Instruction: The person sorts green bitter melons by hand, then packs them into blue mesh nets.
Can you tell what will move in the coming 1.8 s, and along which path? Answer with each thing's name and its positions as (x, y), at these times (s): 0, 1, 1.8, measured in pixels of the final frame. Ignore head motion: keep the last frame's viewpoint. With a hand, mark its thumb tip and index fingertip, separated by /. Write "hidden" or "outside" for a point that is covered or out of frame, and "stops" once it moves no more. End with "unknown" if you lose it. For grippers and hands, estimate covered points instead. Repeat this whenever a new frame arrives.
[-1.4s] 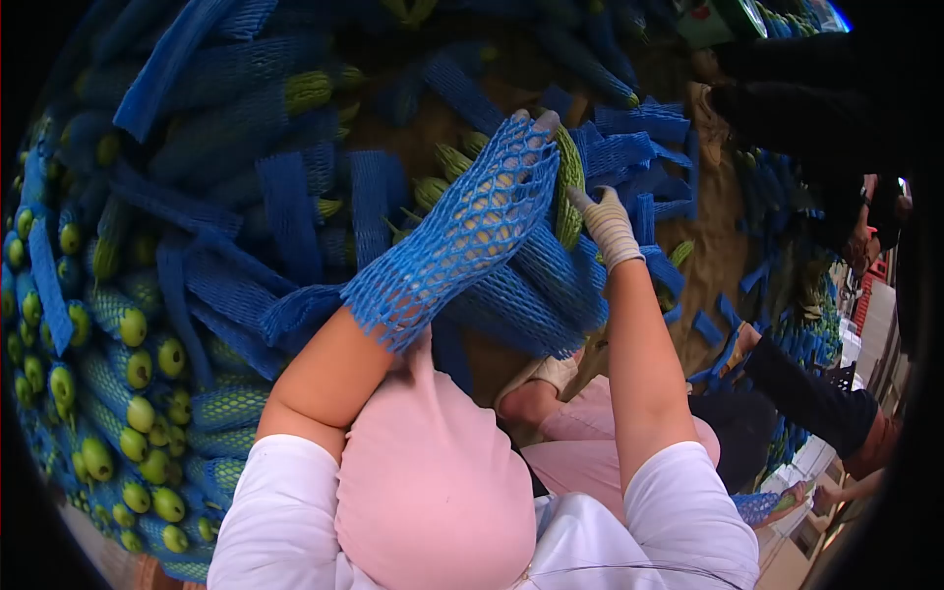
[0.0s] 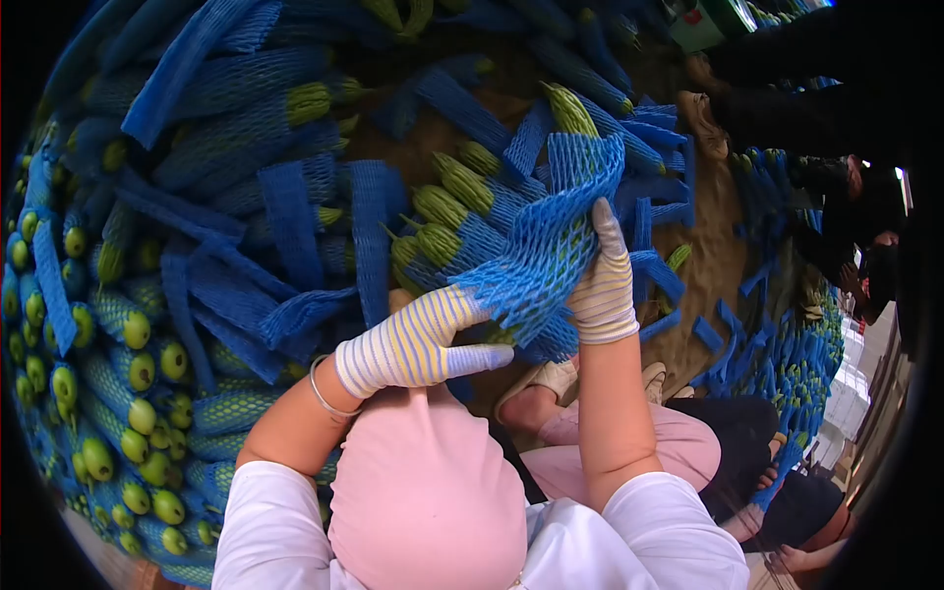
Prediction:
green bitter melon: (584, 170) (536, 210) (536, 210)
bitter melon in blue net: (619, 136) (609, 130) (568, 175)
left hand: (502, 346)/(516, 310) (442, 322)/(449, 326) (415, 346)/(424, 340)
right hand: (611, 199)/(567, 191) (595, 152)/(602, 130) (574, 187)/(568, 161)

